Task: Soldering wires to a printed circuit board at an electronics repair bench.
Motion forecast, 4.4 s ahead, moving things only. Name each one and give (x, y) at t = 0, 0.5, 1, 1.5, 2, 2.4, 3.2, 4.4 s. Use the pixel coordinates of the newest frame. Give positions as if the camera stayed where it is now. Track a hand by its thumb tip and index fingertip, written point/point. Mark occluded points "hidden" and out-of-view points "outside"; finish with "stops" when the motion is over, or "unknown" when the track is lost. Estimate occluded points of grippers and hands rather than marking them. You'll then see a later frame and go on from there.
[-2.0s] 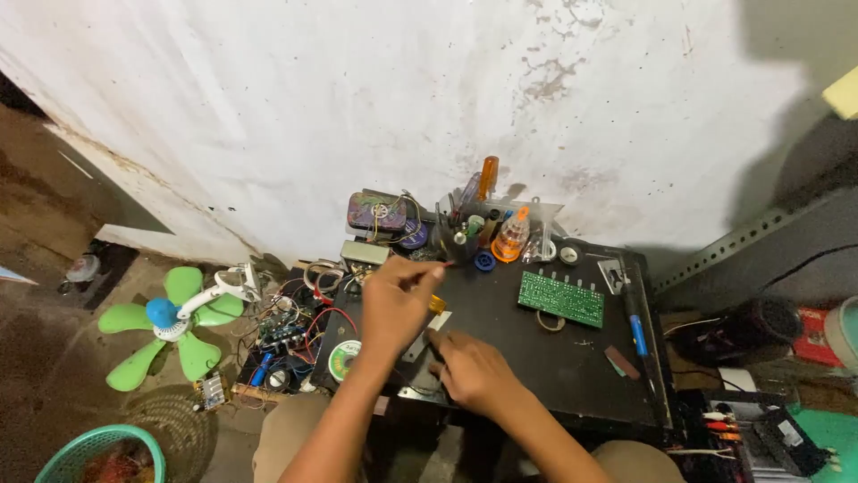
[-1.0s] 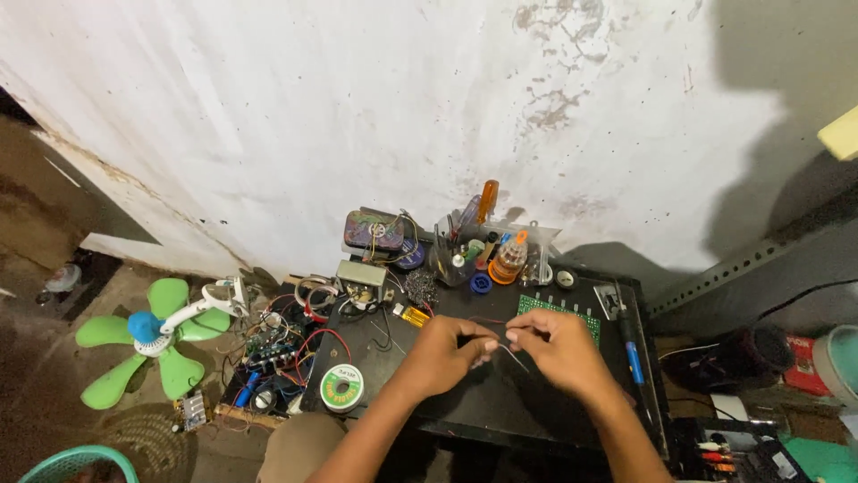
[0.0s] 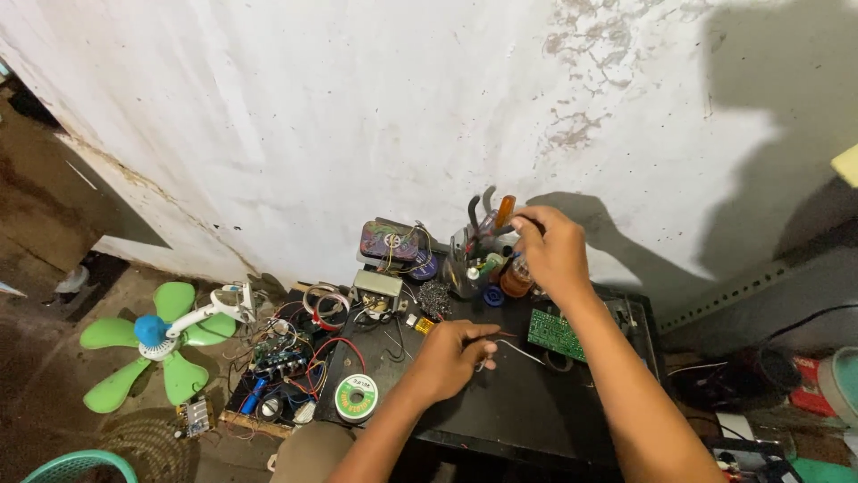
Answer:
black-handled pliers: (485, 223) (605, 339) (541, 423) (537, 417) (496, 401) stops
length of silver solder wire: (509, 345) (506, 348) (504, 362) (512, 369) (492, 354) hidden hidden (505, 366)
left hand: (494, 342)/(500, 334) (488, 348)/(492, 354) (487, 363)/(486, 375) (491, 370)/(489, 381) (474, 368)/(470, 365) (490, 363)/(475, 365) (494, 369)/(488, 367) (497, 365)/(498, 364)
right hand: (517, 220)/(514, 217) (620, 356)/(620, 347) (570, 454)/(578, 439) (559, 440)/(563, 429) (522, 440)/(524, 432) (521, 439)/(524, 430) (523, 442)/(529, 433) (516, 364)/(511, 366)

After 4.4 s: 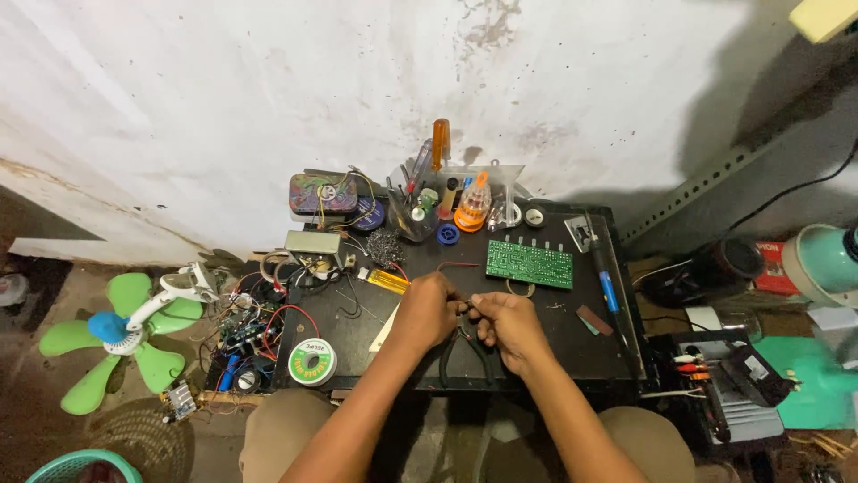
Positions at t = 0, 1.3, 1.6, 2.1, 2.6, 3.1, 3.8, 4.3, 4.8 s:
blue-handled soldering iron: (606, 284) (606, 284) (606, 284) (606, 284) (606, 284) (606, 284) (609, 260) (612, 255) (609, 311)
length of silver solder wire: (465, 305) (357, 250) (383, 262) (440, 264) (457, 265) (462, 311) (459, 262) (463, 252) (472, 284)
left hand: (457, 305)/(457, 304) (346, 232)/(349, 221) (363, 234)/(371, 228) (395, 247)/(400, 243) (457, 276)/(467, 274) (453, 271)/(467, 272) (452, 265)/(460, 262) (448, 266)/(453, 261) (454, 291)/(456, 285)
right hand: (476, 301)/(473, 302) (371, 320)/(376, 325) (391, 326)/(401, 319) (461, 291)/(475, 297) (468, 320)/(473, 321) (469, 339)/(469, 345) (599, 267)/(616, 263) (609, 269)/(618, 264) (604, 308)/(603, 292)

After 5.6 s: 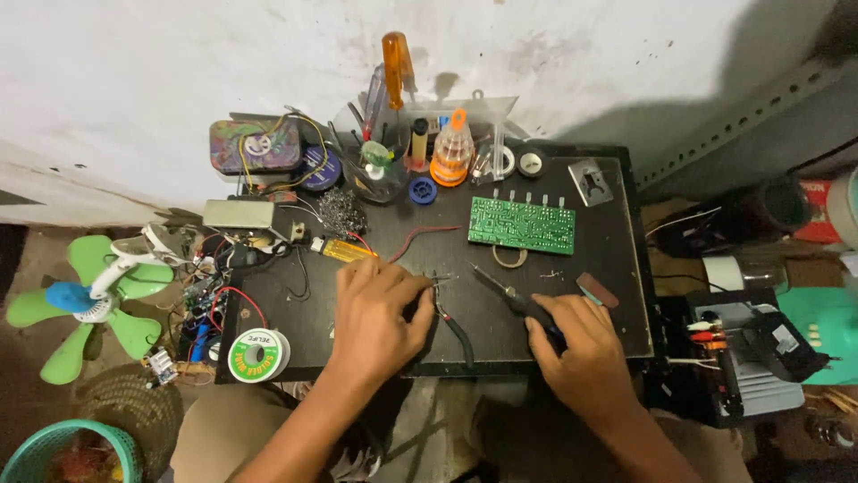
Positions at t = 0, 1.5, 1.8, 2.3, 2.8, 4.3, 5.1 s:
blue-handled soldering iron: (531, 313) (516, 321) stops
right hand: (532, 322)/(535, 300) (515, 333)/(517, 310) stops

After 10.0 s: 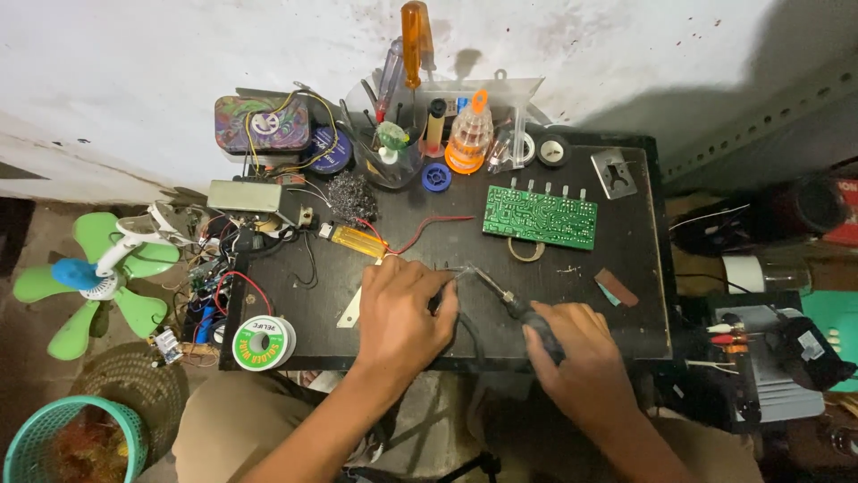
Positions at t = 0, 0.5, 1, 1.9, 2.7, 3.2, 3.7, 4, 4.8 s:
left hand: (451, 284)/(449, 279) (451, 281)/(447, 283) (450, 280)/(450, 279) (449, 280)/(446, 277) (448, 282)/(449, 276) (449, 282)/(447, 281) (449, 281)/(449, 278) (450, 282)/(449, 277) (434, 276)/(441, 270)

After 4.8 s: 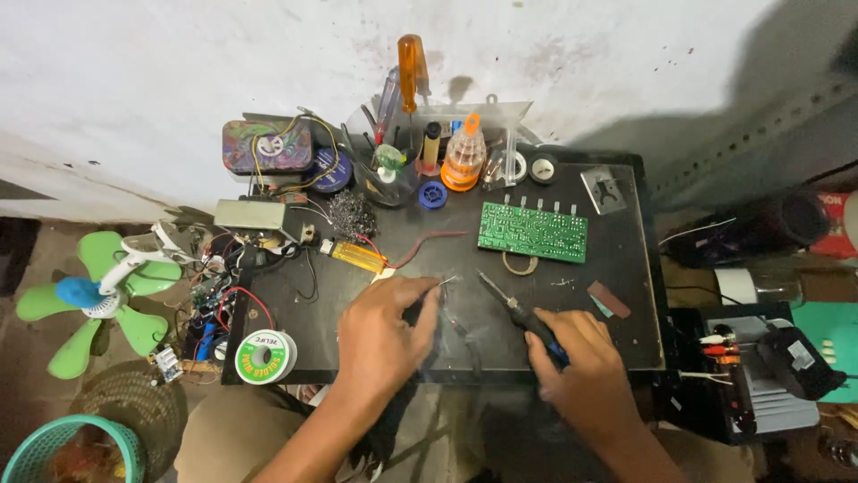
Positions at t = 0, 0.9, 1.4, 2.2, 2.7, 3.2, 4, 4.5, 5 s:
blue-handled soldering iron: (532, 325) (560, 326) (555, 329) (541, 328) (536, 329) (528, 324) (521, 320) stops
length of silver solder wire: (446, 280) (419, 282) (408, 323) hidden hidden hidden hidden hidden hidden
left hand: (431, 290)/(437, 284) (411, 282)/(411, 273) (368, 294)/(366, 283) (421, 291)/(421, 282) (448, 287)/(447, 277) stops
right hand: (530, 340)/(536, 315) (551, 334)/(557, 303) (547, 339)/(554, 311) (537, 342)/(540, 315) (537, 341)/(537, 313) (521, 332)/(528, 307) stops

